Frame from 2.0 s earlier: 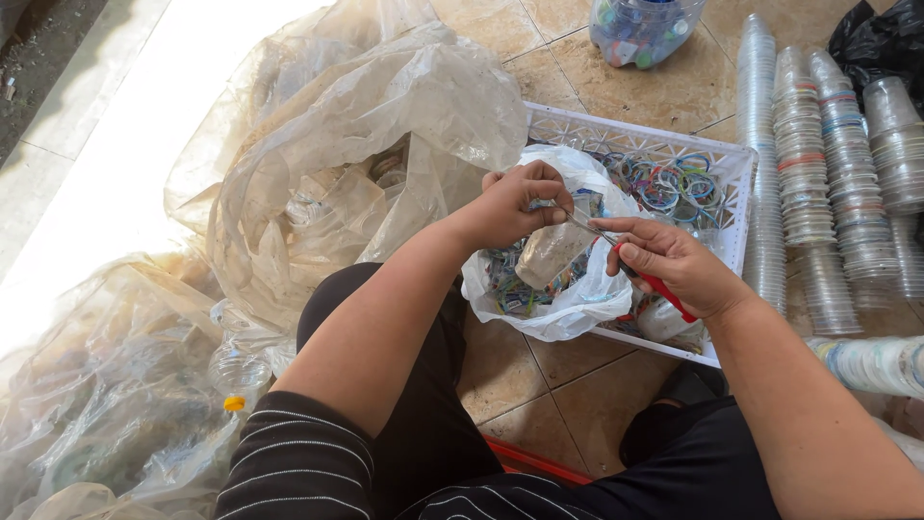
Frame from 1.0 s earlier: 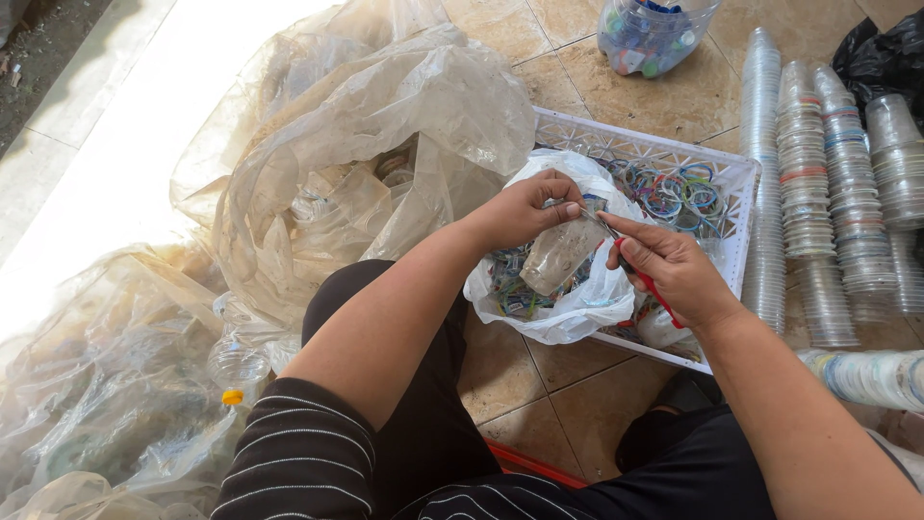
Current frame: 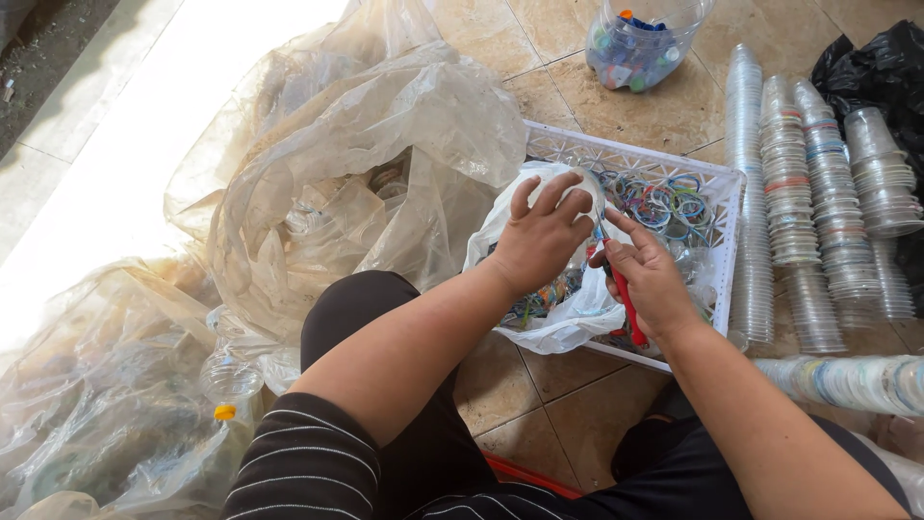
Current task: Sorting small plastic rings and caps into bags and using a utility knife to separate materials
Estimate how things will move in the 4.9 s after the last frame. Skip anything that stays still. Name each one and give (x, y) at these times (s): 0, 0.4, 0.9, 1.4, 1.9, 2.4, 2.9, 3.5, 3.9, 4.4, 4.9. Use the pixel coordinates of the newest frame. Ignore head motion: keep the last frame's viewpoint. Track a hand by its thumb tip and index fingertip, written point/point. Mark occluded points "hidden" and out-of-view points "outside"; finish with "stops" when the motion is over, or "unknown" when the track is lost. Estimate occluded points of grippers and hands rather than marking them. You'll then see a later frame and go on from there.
red utility knife: (622, 293) (607, 250) (637, 285) (631, 272) (650, 290) (643, 272) (642, 287) (662, 277) (693, 263) (681, 274) (691, 273)
dirty translucent plastic cup: (577, 217) (581, 221) (579, 207) (584, 217) (584, 213) (587, 222) (587, 217) (604, 192) (620, 203) (620, 195) (624, 223)
left hand: (583, 225)/(576, 234) (584, 226)/(586, 232) (585, 217)/(578, 218) (586, 222)/(580, 225) (586, 227)/(577, 227) (587, 234)/(579, 231) (589, 232)/(579, 231) (595, 215)/(593, 210) (596, 222)/(604, 221) (574, 193)/(580, 189) (589, 231)/(583, 188)
right hand: (614, 241)/(609, 211) (610, 241)/(604, 217) (628, 236)/(617, 205) (621, 234)/(612, 209) (630, 237)/(616, 210) (631, 235)/(621, 213) (626, 242)/(613, 217) (665, 222)/(653, 203) (683, 216)/(669, 197) (655, 244)/(652, 218) (670, 231)/(662, 230)

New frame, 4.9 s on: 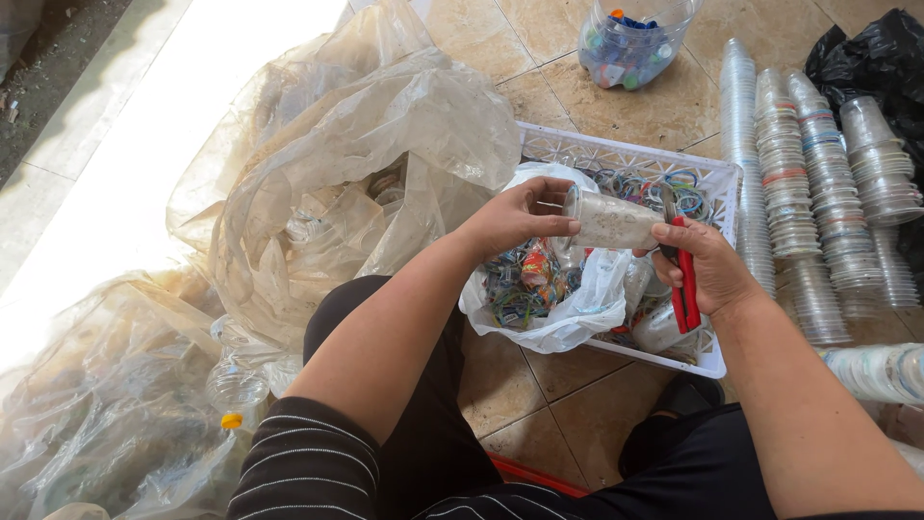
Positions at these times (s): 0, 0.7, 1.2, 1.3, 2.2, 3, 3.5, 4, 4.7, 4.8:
red utility knife: (683, 269) (685, 268) (685, 267) (685, 267) (684, 294) (710, 326) (683, 275) (702, 304) (733, 298) (737, 300)
dirty translucent plastic cup: (614, 221) (616, 221) (617, 221) (617, 222) (623, 232) (658, 244) (641, 303) (651, 254) (664, 235) (665, 238)
left hand: (579, 230)/(572, 187) (574, 233)/(571, 195) (574, 231)/(570, 195) (575, 231)/(570, 197) (585, 217)/(587, 221) (620, 220)/(624, 225) (645, 272)/(636, 263) (670, 298)/(629, 227) (638, 273)/(613, 223) (638, 264)/(618, 222)
right hand: (660, 228)/(653, 227) (664, 224)/(654, 228) (664, 224)/(660, 231) (664, 223)/(659, 232) (671, 229)/(667, 245) (706, 247)/(701, 264) (651, 284)/(655, 271) (676, 255)/(681, 248) (721, 239)/(726, 235) (725, 241)/(730, 238)

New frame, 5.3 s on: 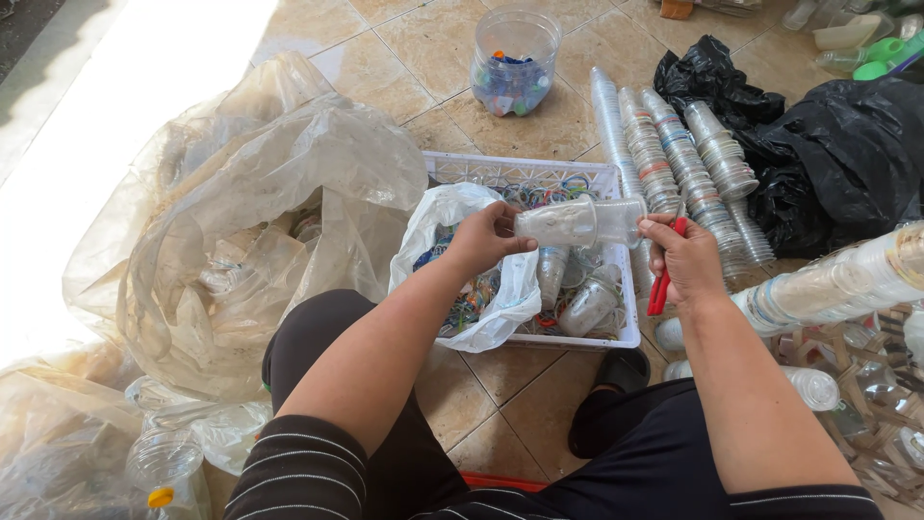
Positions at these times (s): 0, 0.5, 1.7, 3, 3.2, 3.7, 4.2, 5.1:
red utility knife: (666, 269) (699, 254) (680, 345) (643, 289) (646, 299) (642, 314) (678, 266) (577, 266)
dirty translucent plastic cup: (557, 224) (531, 209) (540, 217) (551, 235) (550, 235) (553, 234) (567, 208) (514, 207)
clear plastic cup: (618, 221) (643, 201) (675, 289) (650, 272) (647, 286) (652, 303) (652, 303) hidden
left hand: (537, 246)/(519, 220) (511, 230)/(494, 214) (525, 235)/(509, 220) (533, 246)/(519, 229) (533, 247)/(520, 229) (533, 247)/(521, 225) (531, 218)/(534, 208) (519, 251)/(514, 170)
right hand: (642, 222)/(649, 217) (682, 209)/(691, 205) (672, 318)/(672, 318) (623, 288)/(644, 283) (631, 303)/(641, 298) (632, 319)/(641, 317) (678, 224)/(667, 214) (562, 214)/(550, 215)

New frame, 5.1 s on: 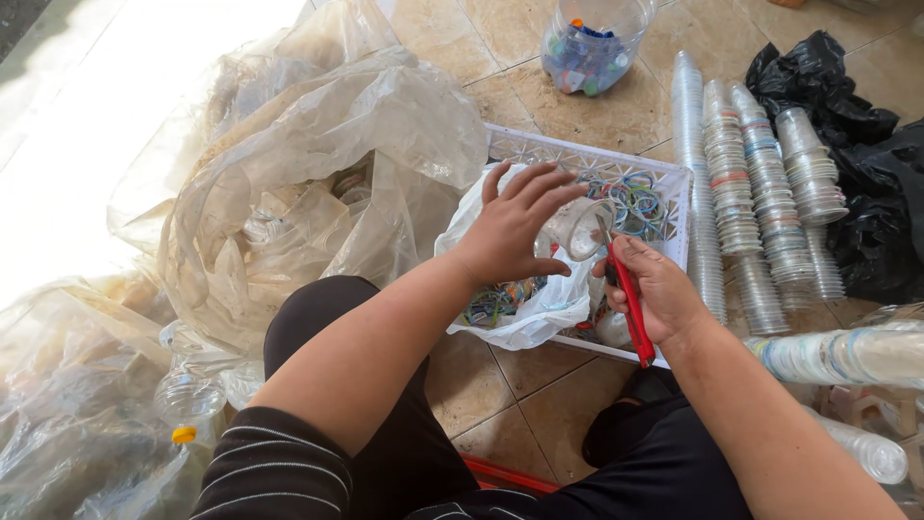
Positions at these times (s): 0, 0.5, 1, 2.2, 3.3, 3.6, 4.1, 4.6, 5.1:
red utility knife: (631, 299) (621, 303) (607, 292) (588, 266) (586, 276) (586, 274) (583, 254) (582, 254) (571, 263)
dirty translucent plastic cup: (575, 227) (563, 234) (550, 225) (539, 236) (526, 255) (516, 255) (532, 248) (551, 243) (539, 265)
left hand: (570, 276)/(584, 186) (566, 267)/(573, 195) (558, 258)/(562, 186) (547, 267)/(547, 215) (548, 283)/(551, 240) (547, 276)/(548, 235) (544, 254)/(548, 204) (565, 270)/(544, 213) (546, 278)/(531, 241)
right hand: (624, 238)/(610, 236) (599, 253)/(589, 243) (588, 266)/(577, 234) (586, 271)/(576, 235) (578, 287)/(565, 251) (573, 280)/(561, 250) (585, 266)/(575, 242) (583, 265)/(574, 242) (575, 274)/(563, 249)

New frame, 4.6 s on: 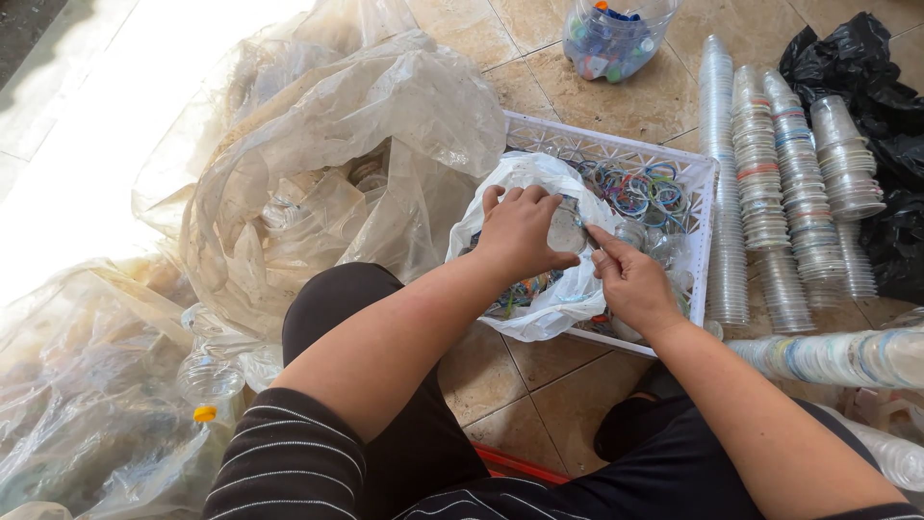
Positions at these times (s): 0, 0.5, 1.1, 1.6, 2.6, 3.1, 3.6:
dirty translucent plastic cup: (563, 231) (550, 253) (560, 238) (564, 241) (567, 232) (569, 238) (564, 247)
left hand: (577, 259)/(556, 201) (558, 267)/(543, 229) (561, 268)/(559, 211) (565, 270)/(555, 216) (580, 257)/(553, 208) (585, 264)/(558, 212) (549, 226)/(548, 227)
right hand: (596, 254)/(587, 230) (587, 263)/(575, 237) (591, 262)/(584, 225) (584, 256)/(573, 231) (591, 242)/(580, 214) (595, 240)/(583, 215) (580, 245)/(570, 223)

